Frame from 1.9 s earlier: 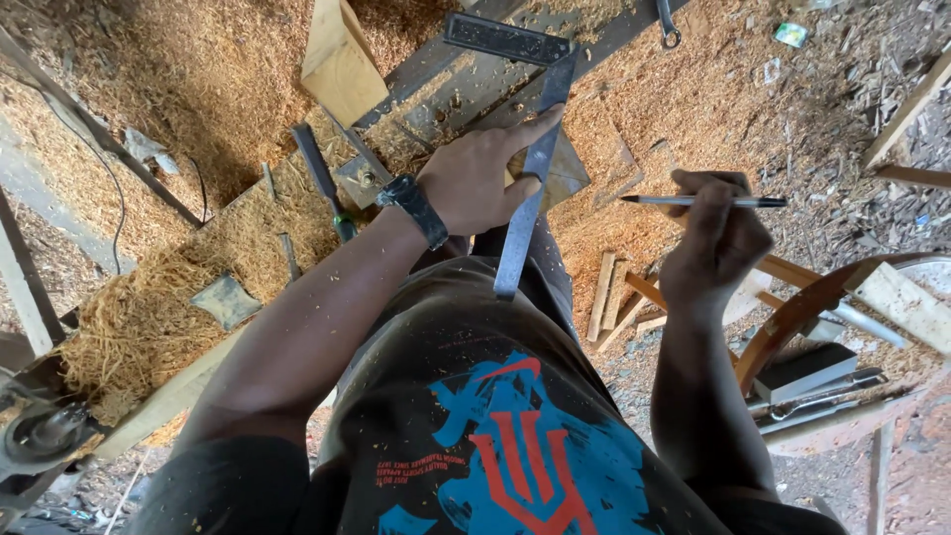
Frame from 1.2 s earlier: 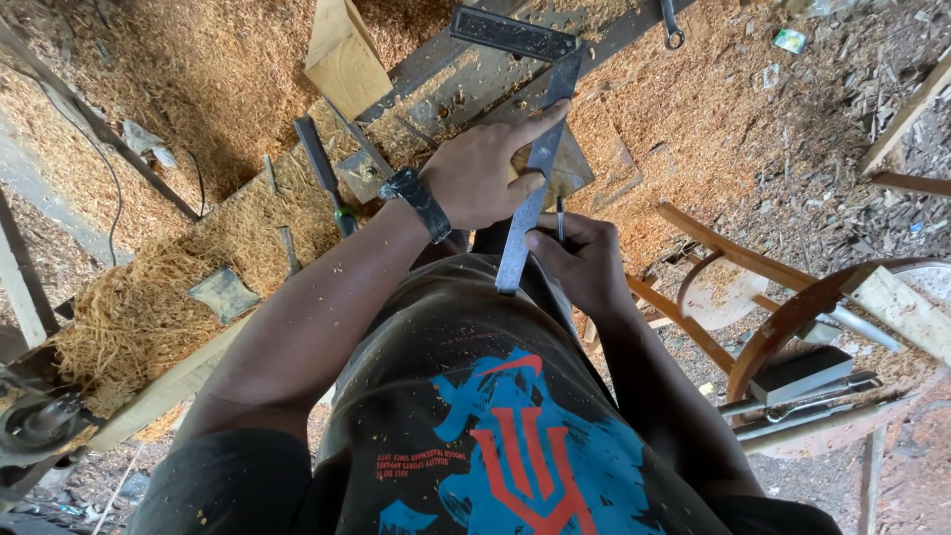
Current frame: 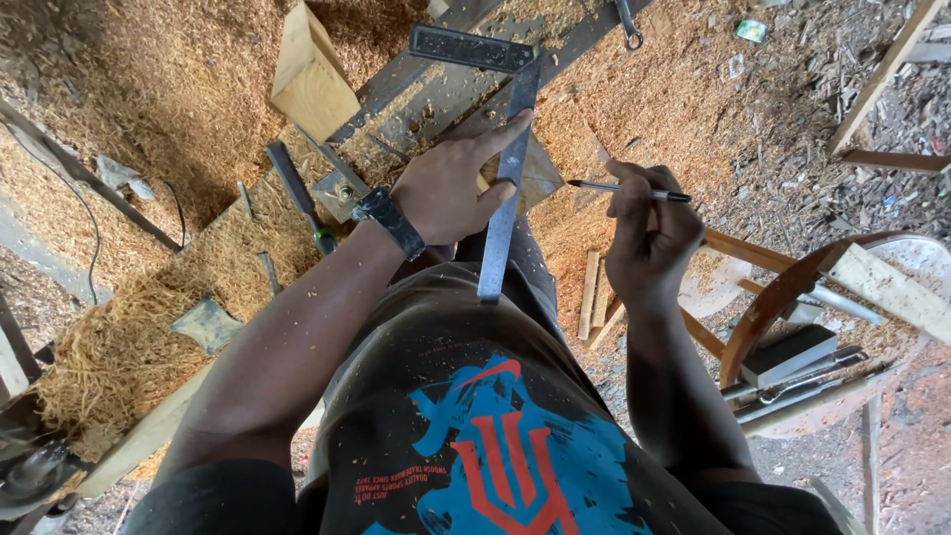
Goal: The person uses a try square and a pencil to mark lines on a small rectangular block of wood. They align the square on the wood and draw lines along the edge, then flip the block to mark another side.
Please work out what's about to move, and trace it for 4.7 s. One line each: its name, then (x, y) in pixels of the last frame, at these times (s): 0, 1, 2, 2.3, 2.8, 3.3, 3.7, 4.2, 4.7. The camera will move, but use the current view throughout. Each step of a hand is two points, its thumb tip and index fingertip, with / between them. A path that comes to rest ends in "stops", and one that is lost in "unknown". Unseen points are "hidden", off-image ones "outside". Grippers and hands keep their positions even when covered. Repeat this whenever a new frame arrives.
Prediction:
try square with black handle: (520, 122) (518, 125) (517, 123) (517, 124) (514, 115) (558, 34) outside (578, 18) (578, 18)
ballpoint pen: (629, 189) (570, 174) (550, 227) (545, 269) (585, 159) (613, 82) (630, 36) outside outside
metal wrench: (626, 18) (626, 18) (626, 18) (626, 18) (626, 18) (626, 18) (626, 18) (626, 18) outside
left hand: (513, 181)/(528, 111) (512, 182)/(527, 114) (516, 186)/(529, 106) (515, 186)/(528, 107) (507, 181)/(520, 107) (539, 157)/(503, 54) (465, 148)/(434, 109) (443, 171)/(428, 172) (403, 144)/(395, 160)
right hand: (637, 180)/(607, 166) (565, 182)/(559, 158) (541, 238)/(536, 215) (533, 265)/(529, 247) (528, 252)/(518, 256) (586, 145)/(580, 187) (610, 49)/(617, 89) outside (614, 5)/outside

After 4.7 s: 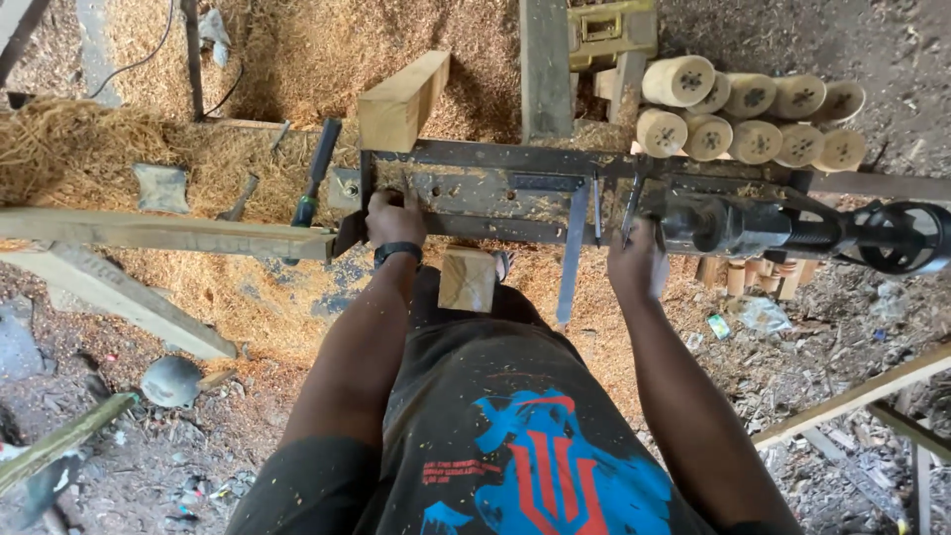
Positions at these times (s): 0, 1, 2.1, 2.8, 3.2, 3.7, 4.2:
metal wrench: (633, 202) (647, 204) (544, 265) (542, 262) (543, 258) (541, 262) (533, 273)
left hand: (413, 194)/(399, 198) (468, 281)/(474, 276) (465, 278)/(476, 270) (469, 290)/(475, 282) (468, 281)/(472, 276) (473, 280)/(479, 273) (467, 292)/(477, 285)
right hand: (610, 233)/(624, 221) (642, 250)/(638, 243) (557, 336)/(542, 306) (552, 329)/(528, 308) (559, 328)/(539, 301) (557, 336)/(534, 311) (551, 335)/(529, 316)

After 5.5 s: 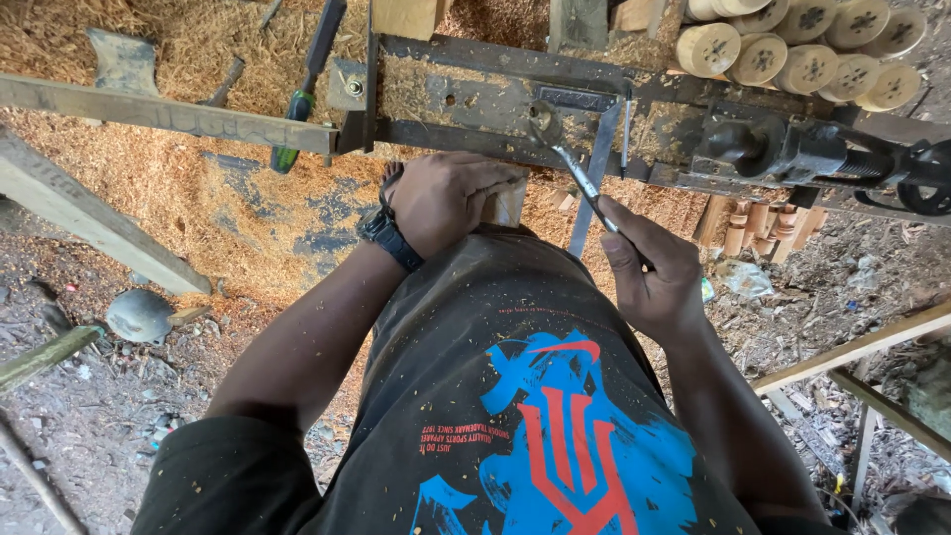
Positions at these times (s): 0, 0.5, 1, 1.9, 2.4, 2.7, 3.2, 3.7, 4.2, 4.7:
metal wrench: (582, 180) (586, 175) (570, 184) (593, 161) (602, 164) (554, 196) (611, 159) (607, 163) (574, 185) (567, 187)
left hand: (496, 178)/(519, 170) (502, 181)/(514, 179) (487, 189)/(487, 197) (491, 169)/(501, 166) (499, 182)/(502, 186) (505, 192)/(503, 193) (493, 189)/(510, 191) (493, 176)/(505, 176) stops
right hand: (615, 238)/(605, 204) (605, 237)/(593, 209) (597, 241)/(583, 217) (621, 218)/(613, 186) (628, 218)/(618, 187) (590, 231)/(578, 211) (627, 225)/(619, 198) (634, 222)/(625, 196) (610, 236)/(599, 205) (601, 237)/(588, 209)

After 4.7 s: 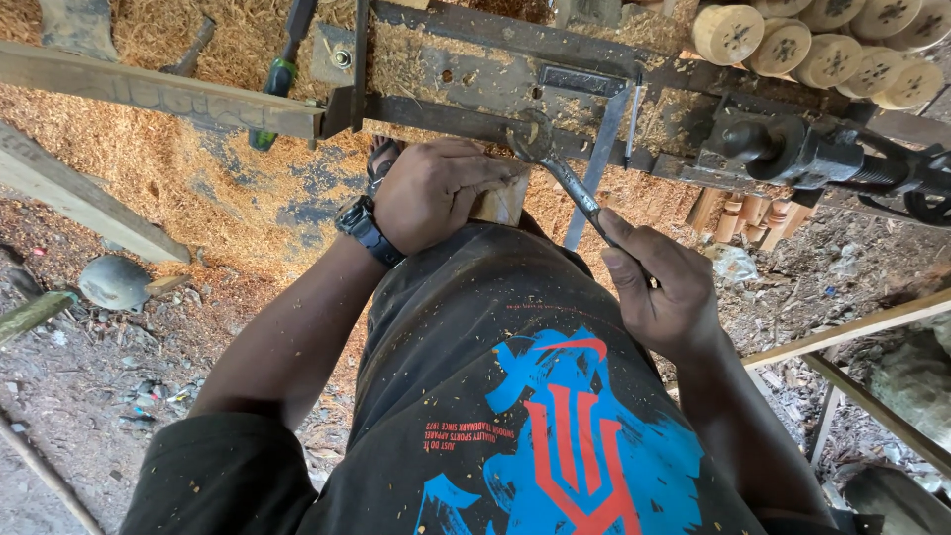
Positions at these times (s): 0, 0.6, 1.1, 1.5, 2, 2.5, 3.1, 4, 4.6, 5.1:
metal wrench: (578, 192) (558, 210) (587, 193) (590, 191) (557, 208) (597, 182) (593, 181) (546, 208) (593, 180) (574, 208)
left hand: (491, 172)/(509, 170) (488, 175)/(503, 178) (496, 169)/(511, 165) (499, 174)/(515, 166) (492, 180)/(499, 186) (484, 183)/(506, 180) (497, 173)/(511, 168) (472, 191)/(474, 196) (494, 174)/(507, 169) (490, 182)/(505, 186)
right hand: (611, 249)/(600, 218) (595, 254)/(583, 230) (616, 247)/(608, 216) (621, 246)/(612, 216) (588, 249)/(573, 225) (624, 238)/(613, 207) (625, 239)/(614, 207) (582, 252)/(566, 232) (622, 237)/(612, 207) (605, 258)/(595, 233)

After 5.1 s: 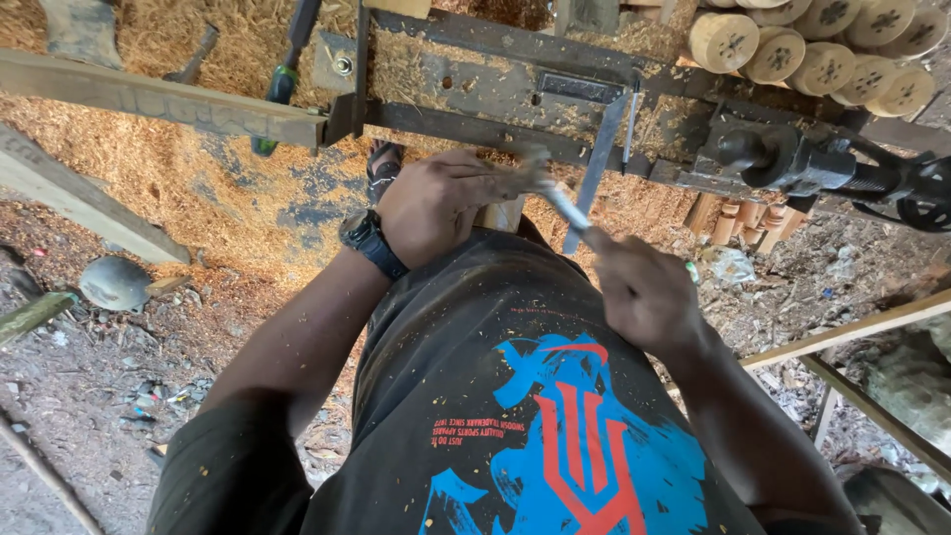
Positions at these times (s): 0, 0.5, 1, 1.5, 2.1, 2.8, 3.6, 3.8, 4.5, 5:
long square wooden block: (501, 205) (500, 203) (499, 194) (501, 199) (498, 203) (486, 189) (486, 189) (486, 189) (461, 213) (338, 293)
metal wrench: (572, 215) (582, 217) (603, 183) (607, 197) (585, 216) (611, 163) (568, 114) (559, 116) stops
small metal nail punch: hidden hidden hidden hidden hidden (400, 118) (449, 97) hidden hidden hidden
left hand: (489, 189)/(504, 193) (494, 185)/(499, 198) (488, 172)/(500, 167) (493, 178)/(519, 184) (486, 181)/(500, 196) (411, 125)/(429, 122) (456, 100)/(447, 96) (436, 125)/(428, 119) (375, 281)/(372, 277) (316, 356)/(308, 304)
right hand: (602, 265)/(592, 240) (604, 268)/(593, 244) (633, 236)/(624, 202) (641, 253)/(631, 224) (611, 267)/(604, 249) (616, 209)/(619, 177) (598, 141)/(600, 119) (554, 174)/(565, 117) (467, 244)/(479, 199) (390, 303)/(384, 273)

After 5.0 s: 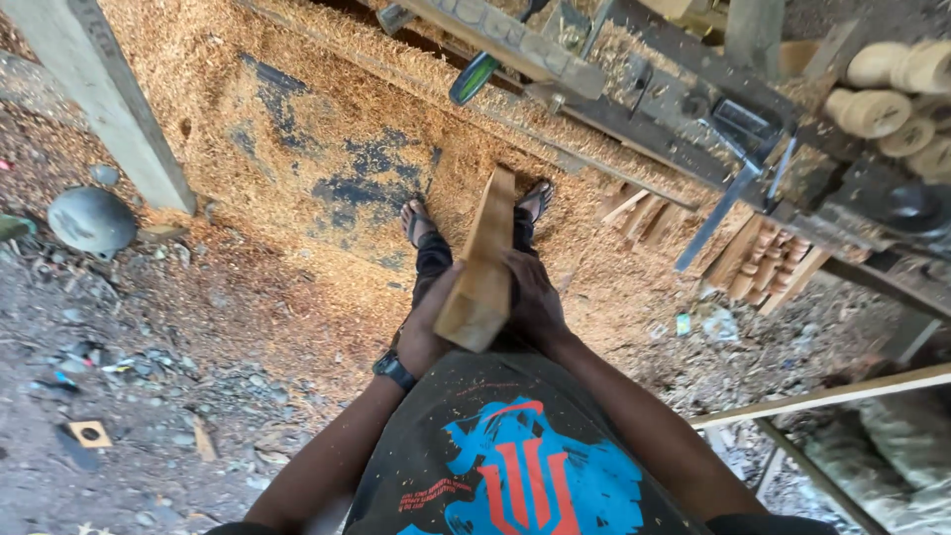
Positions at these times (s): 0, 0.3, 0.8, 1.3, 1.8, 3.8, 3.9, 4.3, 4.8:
long square wooden block: (483, 265) (440, 267) (435, 253) (639, 157) (819, 58) outside hidden hidden hidden
left hand: (463, 322)/(457, 268) (389, 297)/(408, 286) (406, 336)/(377, 289) (539, 290)/(512, 209) (778, 266)/(687, 196) unknown
right hand: (507, 289)/(509, 257) (525, 308)/(538, 267) (457, 270)/(455, 224) (650, 196)/(670, 119) (599, 308)/(683, 229) (811, 93)/outside (803, 39)/outside unknown

